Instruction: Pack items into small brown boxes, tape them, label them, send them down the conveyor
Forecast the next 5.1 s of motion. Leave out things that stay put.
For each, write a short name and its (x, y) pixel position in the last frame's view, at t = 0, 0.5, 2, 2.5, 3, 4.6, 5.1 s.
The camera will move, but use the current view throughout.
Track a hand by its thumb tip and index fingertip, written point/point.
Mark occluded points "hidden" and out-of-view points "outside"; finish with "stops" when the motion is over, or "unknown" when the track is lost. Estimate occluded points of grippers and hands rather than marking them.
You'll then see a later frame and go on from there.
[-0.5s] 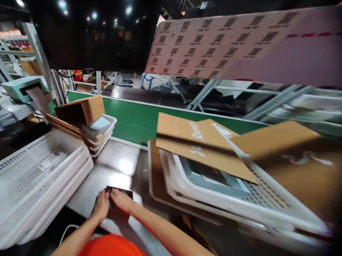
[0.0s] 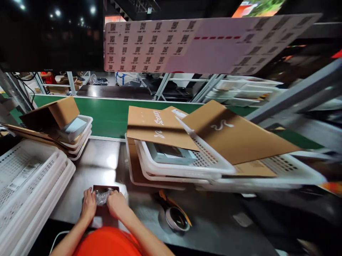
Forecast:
small brown cardboard box: (105, 198) (109, 198) (97, 203) hidden hidden (105, 205) (105, 202)
yellow tape dispenser: (175, 214) (175, 214) (104, 203) (98, 207) (92, 206) (142, 201) (198, 221)
small black item in clear bag: (102, 197) (109, 197) hidden hidden hidden hidden hidden
left hand: (93, 192)/(94, 190) (110, 200)/(109, 199) (93, 197)/(96, 201) unknown

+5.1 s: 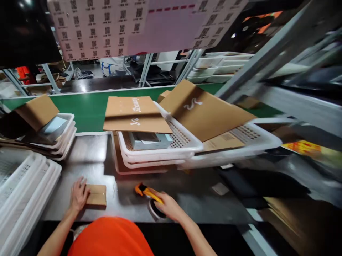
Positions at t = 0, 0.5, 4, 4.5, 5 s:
small brown cardboard box: (95, 196) (91, 187) (81, 198) stops
yellow tape dispenser: (153, 201) (169, 204) stops
white shipping label: outside outside (92, 212) (92, 209) (94, 215)
left hand: (91, 191)/(89, 182) (100, 209)/(96, 187) (80, 198)/(84, 197) (86, 201)/(89, 204) (86, 202)/(89, 207)
right hand: (155, 203)/(146, 193) (112, 186)/(114, 181) (83, 199)/(80, 200) (87, 201)/(81, 202) unknown

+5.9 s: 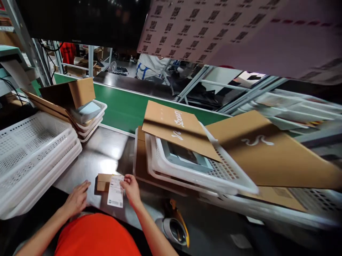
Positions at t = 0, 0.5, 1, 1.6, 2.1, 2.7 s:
small brown cardboard box: (106, 183) (107, 183) (111, 181) (111, 180) (116, 178) (119, 176)
white shipping label: (116, 191) (111, 188) (110, 187) (111, 183) (111, 177) (109, 176)
left hand: (84, 200)/(88, 201) (92, 200)/(99, 198) unknown
right hand: (122, 179)/(124, 177) (115, 181)/(113, 172) (106, 188)/(104, 177) (109, 185)/(106, 172) (101, 186)/(105, 169) unknown

